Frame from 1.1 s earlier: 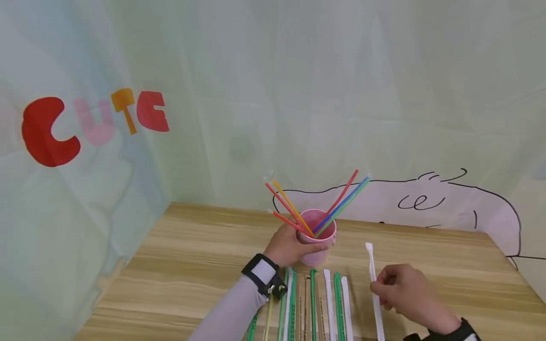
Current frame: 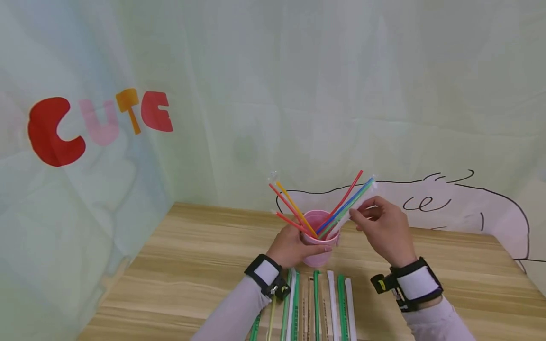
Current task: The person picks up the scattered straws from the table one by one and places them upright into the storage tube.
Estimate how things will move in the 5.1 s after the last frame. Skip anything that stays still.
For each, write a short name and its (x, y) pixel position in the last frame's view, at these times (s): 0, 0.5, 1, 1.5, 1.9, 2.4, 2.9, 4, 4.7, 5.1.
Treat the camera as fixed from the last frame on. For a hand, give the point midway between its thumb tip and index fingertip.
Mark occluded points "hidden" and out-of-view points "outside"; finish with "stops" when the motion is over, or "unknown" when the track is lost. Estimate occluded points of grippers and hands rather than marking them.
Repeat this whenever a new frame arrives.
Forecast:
white paper-wrapped straw: (350, 213) (322, 215) stops
green paper-wrapped straw: (256, 326) (256, 326) (256, 326) (256, 326) (256, 326) (263, 302) (257, 298) (304, 217) (299, 223) (297, 222)
left hand: (313, 230) (313, 231) (309, 231) (309, 232) (292, 230) (258, 269) (254, 271) (292, 216) (297, 242) (303, 224)
right hand: (343, 210) (327, 226) (304, 228) stops

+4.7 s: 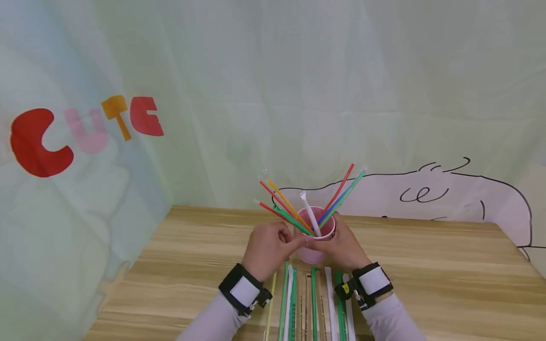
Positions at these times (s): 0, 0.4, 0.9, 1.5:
left hand: (291, 240) (298, 222) (310, 227) (310, 227)

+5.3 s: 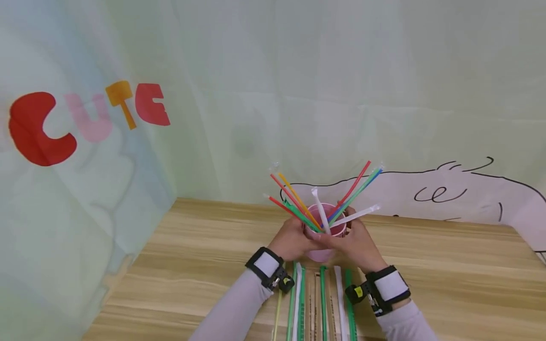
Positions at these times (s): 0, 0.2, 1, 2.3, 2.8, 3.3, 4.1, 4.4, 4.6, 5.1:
yellow straw: (278, 313) (278, 313) (278, 313) (274, 280) (279, 202) (302, 207) (297, 223) stops
left hand: (317, 228) (317, 229) (280, 238) (271, 270) (277, 204) (295, 208) (301, 235) (317, 227) (323, 232) (321, 222)

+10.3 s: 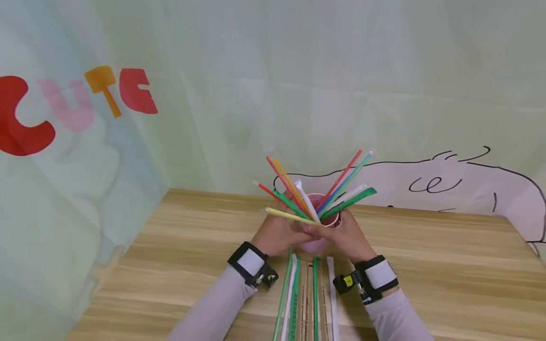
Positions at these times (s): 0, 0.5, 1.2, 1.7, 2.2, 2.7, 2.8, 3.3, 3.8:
thin light green straw: (283, 294) (283, 294) (260, 282) (218, 216) (264, 202) (283, 194) (286, 194) (283, 185) (283, 185)
left hand: (305, 219) (275, 260) (257, 253) (212, 211) (250, 198) (270, 186) (273, 187) (280, 199) (296, 217)

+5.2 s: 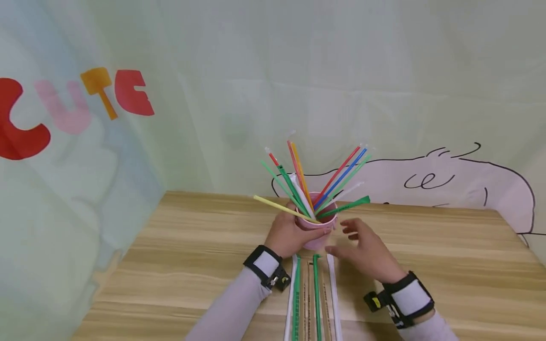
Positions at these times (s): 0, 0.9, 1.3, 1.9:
white paper-wrapped straw: (334, 297) (335, 299) (357, 291) (386, 230)
right hand: (321, 233) (322, 296) (344, 280) (377, 222)

